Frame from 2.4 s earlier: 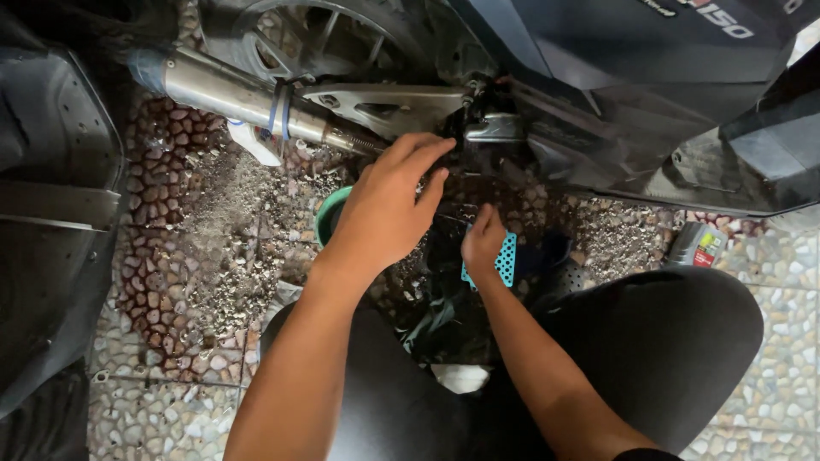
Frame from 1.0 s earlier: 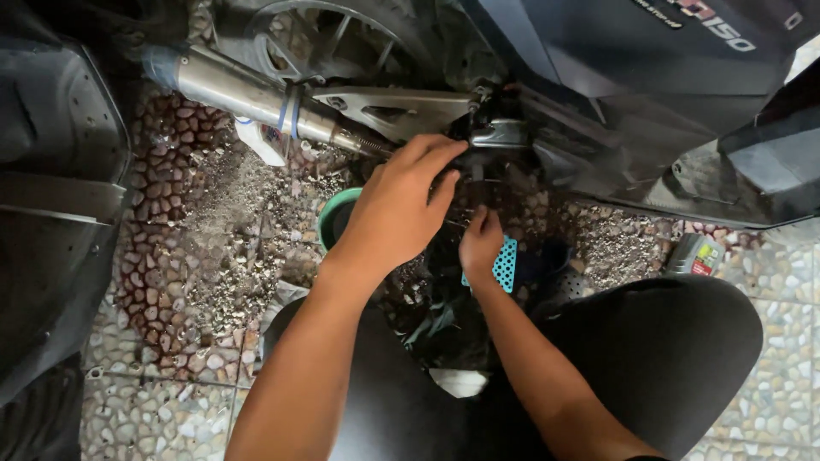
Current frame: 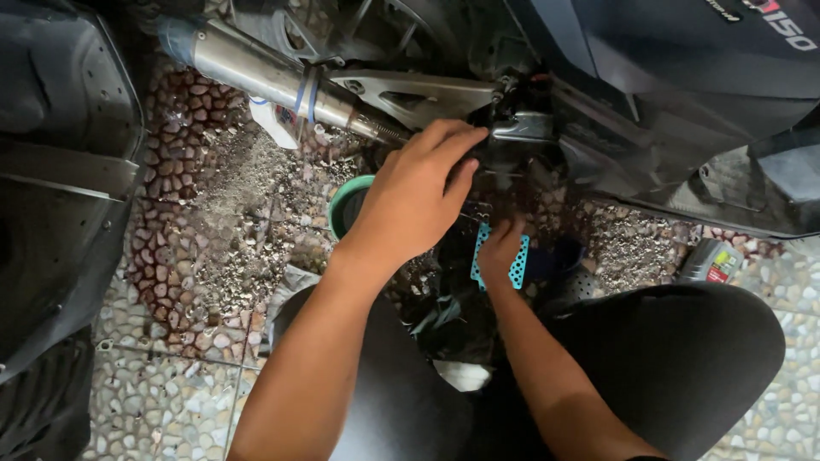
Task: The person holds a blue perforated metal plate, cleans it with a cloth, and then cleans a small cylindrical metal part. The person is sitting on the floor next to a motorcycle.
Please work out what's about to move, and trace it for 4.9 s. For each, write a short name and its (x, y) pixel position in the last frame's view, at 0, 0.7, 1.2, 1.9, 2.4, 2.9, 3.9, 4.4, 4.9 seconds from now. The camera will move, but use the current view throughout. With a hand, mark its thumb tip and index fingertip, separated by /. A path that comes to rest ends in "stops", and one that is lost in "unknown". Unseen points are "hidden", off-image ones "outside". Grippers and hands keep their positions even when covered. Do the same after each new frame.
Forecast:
dark-handled paintbrush: (504, 199) (534, 186) (528, 187) (533, 223) (490, 205) (527, 211) (506, 202) (493, 207) (480, 200)
right hand: (504, 216)/(507, 208) (536, 204)/(539, 201) (534, 204)/(539, 202) (530, 227)/(535, 223) (495, 212)/(490, 216) (533, 217)/(519, 219) (515, 211)/(502, 212) (495, 212)/(490, 218) (473, 219)/(478, 211)

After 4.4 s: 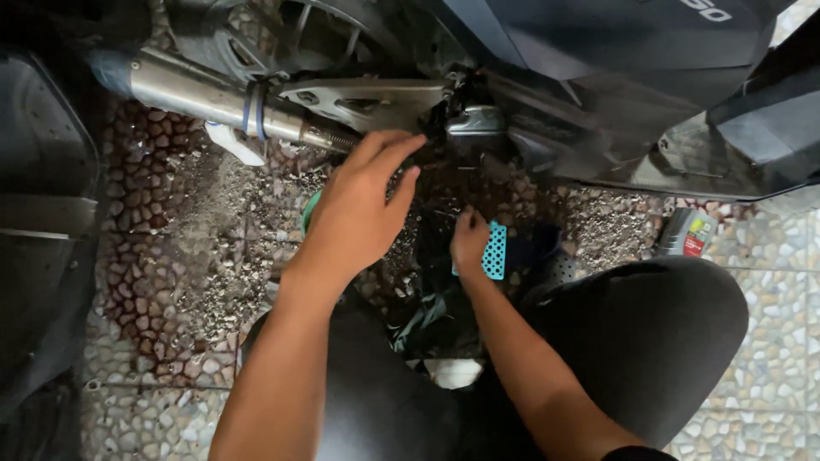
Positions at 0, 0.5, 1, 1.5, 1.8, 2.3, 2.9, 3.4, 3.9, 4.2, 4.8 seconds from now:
dark-handled paintbrush: (466, 202) (452, 197) (451, 175) (485, 176) (468, 171) (433, 185) (435, 183) (443, 177) (443, 186) (457, 174) (470, 196)
right hand: (468, 208)/(465, 214) (447, 217)/(452, 208) (455, 192)/(462, 186) (487, 188)/(488, 190) (458, 192)/(457, 194) (442, 198)/(432, 215) (427, 201)/(427, 202) (436, 197)/(437, 205) (435, 205)/(438, 208) (455, 193)/(454, 196) (464, 205)/(457, 206)

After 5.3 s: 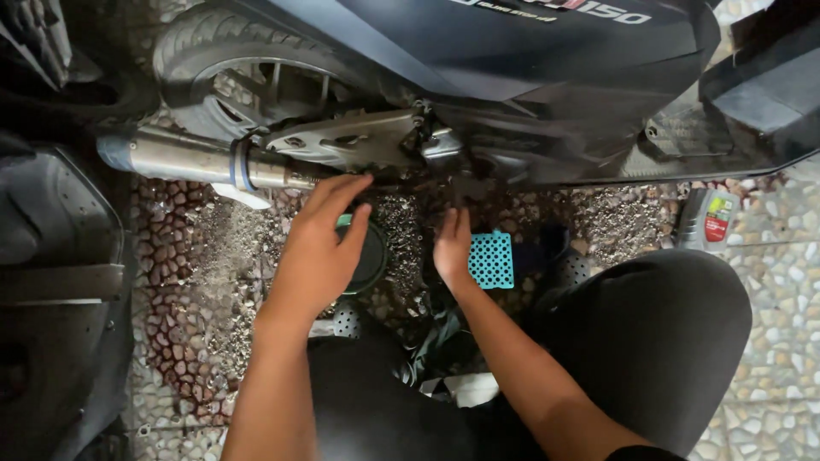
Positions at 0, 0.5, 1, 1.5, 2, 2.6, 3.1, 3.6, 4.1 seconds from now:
dark-handled paintbrush: (459, 196) (422, 193) (432, 197) (488, 208) (488, 203) (478, 218) (476, 214) (464, 218) (457, 212)
right hand: (454, 210)/(446, 214) (433, 213)/(432, 222) (434, 216)/(432, 224) (483, 214)/(480, 216) (484, 209)/(488, 207) (479, 226)/(480, 227) (476, 220)/(475, 225) (459, 222)/(460, 224) (452, 218)/(457, 214)

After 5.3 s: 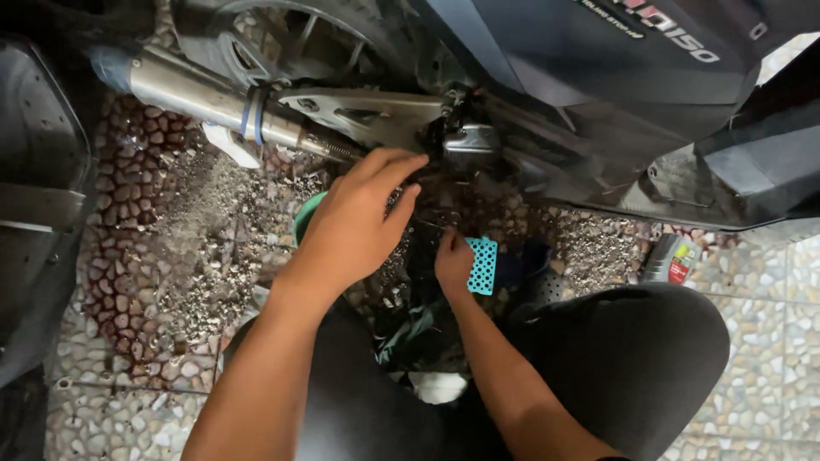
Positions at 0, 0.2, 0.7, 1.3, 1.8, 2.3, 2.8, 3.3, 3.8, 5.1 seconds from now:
dark-handled paintbrush: (448, 218) (458, 190) (452, 188) (452, 191) (486, 257) (469, 260) (461, 269) stops
right hand: (450, 230)/(448, 244) (458, 209)/(451, 220) (455, 211)/(453, 214) (460, 210)/(460, 209) (484, 257)/(482, 259) (460, 269)/(471, 268) (441, 194)/(456, 158) (432, 189)/(452, 152) stops

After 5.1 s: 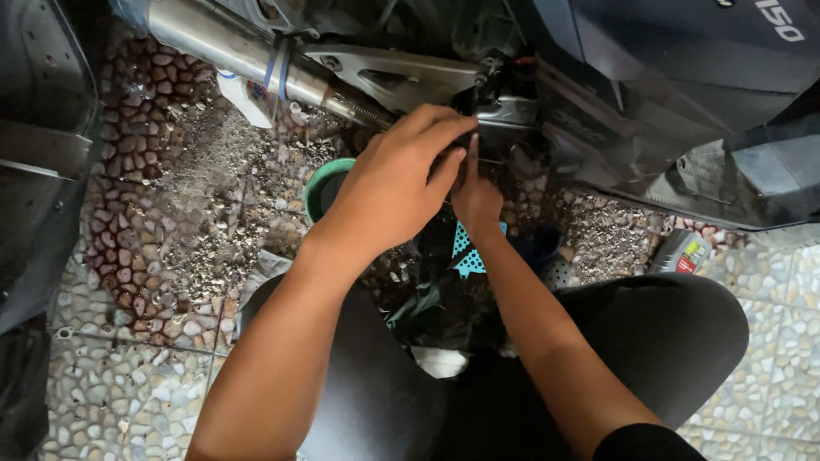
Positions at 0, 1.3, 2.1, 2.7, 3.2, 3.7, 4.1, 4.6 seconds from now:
dark-handled paintbrush: (464, 254) (464, 254) (464, 254) (464, 254) (464, 254) (464, 254) (464, 254) (481, 241)
left hand: (460, 156)/(475, 120) (466, 157)/(477, 121) (469, 156)/(479, 120) (478, 158)/(487, 126) (480, 166)/(490, 139) (473, 157)/(481, 131) (476, 161)/(483, 129) (479, 205)/(485, 184)
right hand: (452, 173)/(477, 135) (483, 130)/(483, 139) (506, 166)/(519, 162) (485, 165)/(493, 154) (467, 163)/(471, 158) (489, 162)/(497, 158) (493, 197)/(493, 204) (461, 237)/(467, 250)

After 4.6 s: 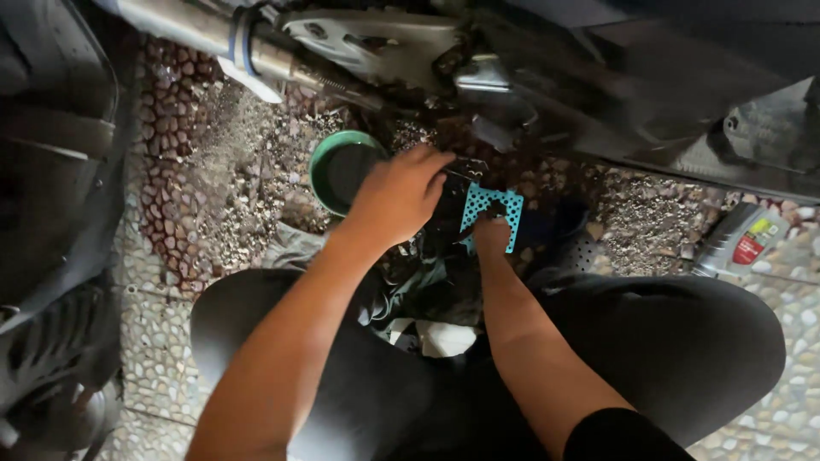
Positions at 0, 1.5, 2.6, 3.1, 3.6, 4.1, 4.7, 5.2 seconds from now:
blue perforated plate: (492, 216) (481, 203) (479, 225) (471, 241) (467, 266) (471, 280) stops
black cloth: (448, 223) (473, 228) (470, 214) (469, 209) (469, 228) (472, 234) (470, 223) (467, 226)
left hand: (444, 178)/(453, 155) (465, 223)/(466, 220) (454, 236)/(449, 226) (453, 207)/(451, 210) (468, 207)/(466, 205) (468, 220)/(466, 215) (464, 218)/(468, 208) (464, 220)/(462, 215)
right hand: (484, 210)/(492, 223) (519, 215)/(527, 214) (495, 223)/(522, 231) (488, 211)/(505, 196) (484, 217)/(495, 211) (473, 221)/(483, 210) (463, 211)/(481, 182) (461, 217)/(473, 209)

